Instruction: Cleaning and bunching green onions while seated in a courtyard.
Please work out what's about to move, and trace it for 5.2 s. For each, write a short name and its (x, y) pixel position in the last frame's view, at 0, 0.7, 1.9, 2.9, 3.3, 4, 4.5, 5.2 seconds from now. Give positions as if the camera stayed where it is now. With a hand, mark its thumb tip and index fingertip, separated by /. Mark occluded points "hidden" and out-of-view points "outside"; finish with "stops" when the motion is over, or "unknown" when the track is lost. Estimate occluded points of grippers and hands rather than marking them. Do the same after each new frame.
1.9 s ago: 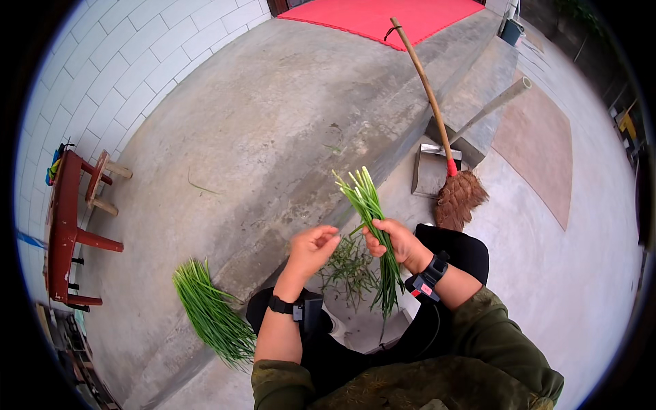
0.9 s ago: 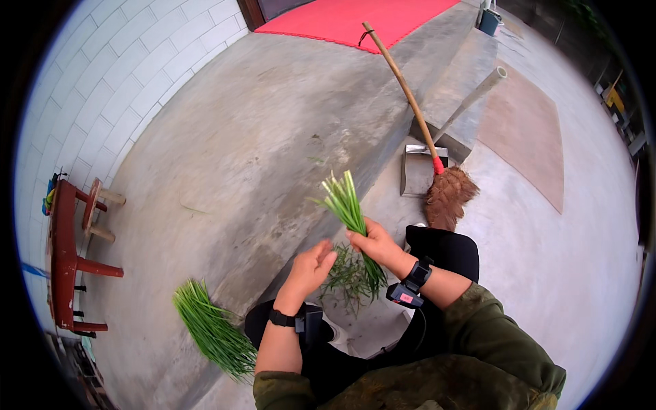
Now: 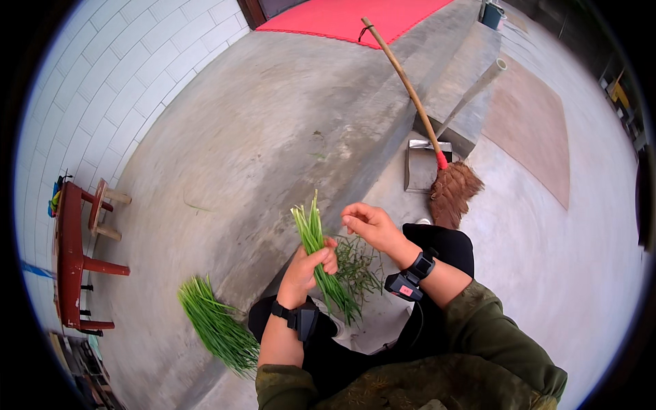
bunch of green onions: (321, 261) (323, 259) (327, 259) (324, 260) (325, 258) (287, 255) (320, 253) (313, 254)
small bunch of green onions: hidden hidden hidden (332, 222) (354, 206) (362, 217) (343, 235) (349, 229)
left hand: (326, 247)/(333, 241) (325, 240)/(331, 236) (335, 243)/(339, 241) (334, 243)/(335, 240) (338, 246)/(339, 242) (283, 232)/(285, 236) (331, 239)/(331, 235) (320, 233)/(319, 232)
right hand: (346, 218)/(343, 215) (346, 218)/(344, 217) (354, 206)/(350, 199) (346, 214)/(340, 212) (373, 182)/(366, 184) (379, 181)/(371, 181) (348, 212)/(342, 215) (355, 206)/(348, 210)

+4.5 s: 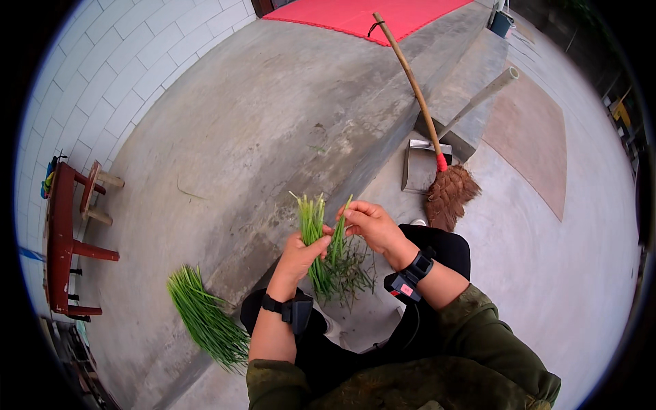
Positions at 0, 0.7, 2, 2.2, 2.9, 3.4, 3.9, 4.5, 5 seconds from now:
bunch of green onions: (315, 249) (307, 249) (309, 249) (309, 249) (315, 247) (316, 248) (317, 249) (296, 250) (297, 252)
small bunch of green onions: (339, 232) (347, 226) (350, 256) (351, 255) (355, 258) (349, 257) (345, 255) (341, 253) (343, 262)
left hand: (327, 235)/(327, 231) (316, 229)/(315, 227) (322, 237)/(323, 239) (319, 233)/(321, 237) (325, 233)/(329, 240) (328, 236)/(330, 241) (328, 237)/(329, 240) (300, 224)/(303, 229) (300, 224)/(300, 226)
right hand: (346, 209)/(339, 211) (354, 203)/(347, 207) (336, 239)/(327, 230) (338, 239)/(327, 230) (340, 239)/(327, 228) (337, 238)/(327, 226) (334, 241)/(327, 227) (335, 241)/(326, 227) (332, 248)/(323, 234)

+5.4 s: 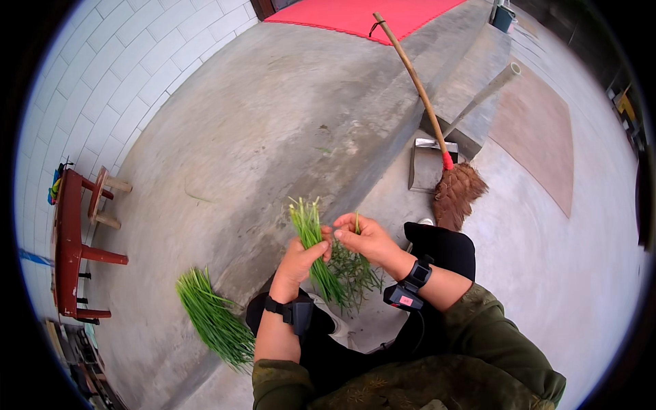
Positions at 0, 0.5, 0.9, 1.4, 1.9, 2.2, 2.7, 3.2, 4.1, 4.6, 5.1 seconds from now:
bunch of green onions: (316, 253) (326, 254) (309, 250) (287, 253) (328, 251) (315, 248) (286, 249) (310, 251) (310, 253) (325, 258) (321, 255)
small bunch of green onions: (358, 242) (366, 240) (378, 225) (402, 200) (361, 237) (365, 243) (368, 254) (362, 256) (361, 256) (361, 246) (372, 232)
left hand: (326, 241)/(328, 231) (333, 236)/(336, 233) (312, 228)/(314, 227) (286, 227)/(287, 231) (341, 236)/(342, 231) (329, 233)/(329, 231) (289, 224)/(291, 224) (324, 234)/(324, 233) (318, 234)/(321, 234) (341, 250)/(343, 247) (333, 238)/(334, 234)
right hand: (341, 228)/(337, 221) (346, 219)/(347, 217) (370, 194)/(368, 194) (407, 169)/(405, 170) (354, 209)/(348, 209) (352, 220)/(348, 218) (351, 238)/(346, 234) (341, 241)/(338, 240) (345, 237)/(343, 242) (342, 224)/(341, 224) (360, 201)/(357, 206)

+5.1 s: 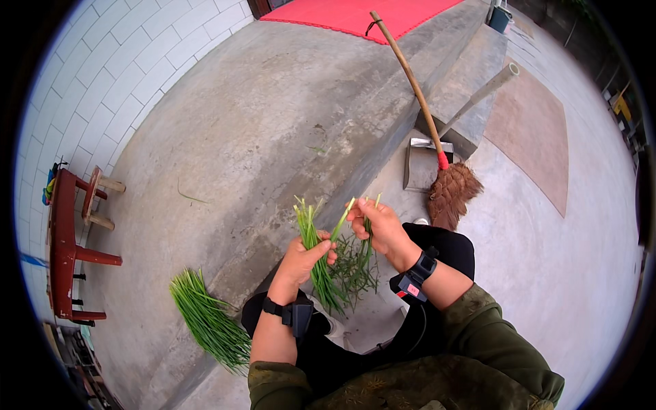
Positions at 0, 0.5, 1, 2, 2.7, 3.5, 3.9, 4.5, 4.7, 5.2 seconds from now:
bunch of green onions: (316, 256) (316, 256) (301, 252) (324, 250) (318, 250) (296, 249) (312, 257) (303, 262) (315, 260) (311, 254)
small bunch of green onions: (368, 233) (364, 236) (369, 230) (357, 241) (357, 242) (347, 266) (345, 271) (359, 263) (359, 249) (370, 227)
left hand: (328, 239)/(329, 234) (328, 238)/(328, 234) (309, 230)/(311, 234) (338, 238)/(336, 236) (328, 232)/(329, 237) (298, 225)/(298, 226) (329, 246)/(328, 245) (311, 239)/(317, 240) (327, 244)/(331, 245) (319, 231)/(322, 236)
right hand: (356, 202)/(353, 206) (351, 212)/(344, 212) (361, 201)/(354, 201) (346, 219)/(340, 219) (348, 220)/(341, 219) (333, 259)/(329, 261) (332, 256)/(329, 260) (347, 234)/(338, 230) (345, 221)/(339, 218) (365, 191)/(364, 194)

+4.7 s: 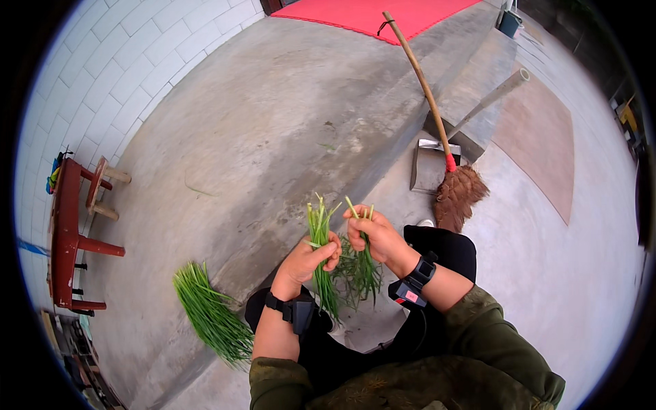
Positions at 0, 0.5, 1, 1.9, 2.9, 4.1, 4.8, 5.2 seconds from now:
bunch of green onions: (321, 257) (317, 251) (307, 252) (336, 260) (322, 257) (325, 257) (287, 255) (319, 251)
small bunch of green onions: (365, 247) (377, 226) (380, 227) (377, 227) (395, 208) (376, 228) (392, 212) (359, 254)
left hand: (334, 241)/(337, 243) (326, 228)/(329, 233) (310, 224)/(315, 227) (352, 244)/(357, 246) (331, 235)/(335, 223) (334, 234)/(339, 229) (293, 225)/(296, 228) (334, 233)/(338, 231)
right hand: (352, 219)/(346, 216) (373, 190)/(372, 193) (373, 192)/(370, 196) (372, 188)/(371, 191) (407, 164)/(402, 164) (369, 191)/(366, 195) (391, 178)/(385, 182) (342, 234)/(343, 235)

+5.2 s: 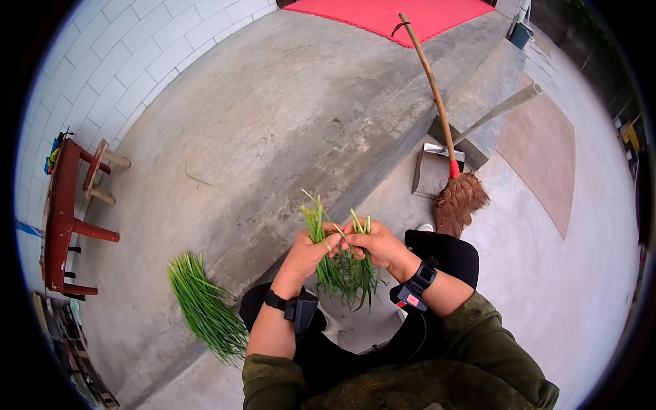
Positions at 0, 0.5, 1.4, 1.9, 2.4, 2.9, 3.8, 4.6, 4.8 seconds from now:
bunch of green onions: (322, 249) (309, 245) (297, 244) (323, 261) (322, 259) (323, 250) (328, 250) (324, 252) (322, 252)
small bunch of green onions: (363, 254) (365, 258) (364, 261) (361, 246) (371, 238) (369, 241) (368, 235) (389, 218) (405, 200)
left hand: (338, 232)/(342, 230) (320, 226)/(321, 225) (310, 223)/(309, 223) (341, 249)/(340, 255) (340, 245)/(344, 242) (340, 237)/(339, 231) (342, 237)/(340, 231) (333, 232)/(338, 230) (331, 232)/(336, 228)
right hand: (347, 233)/(347, 234) (346, 236)/(342, 237) (344, 239)/(342, 241) (351, 219)/(343, 224) (368, 201)/(362, 205) (358, 212)/(357, 214) (363, 205)/(358, 205) (404, 175)/(395, 178) (431, 160)/(422, 161)

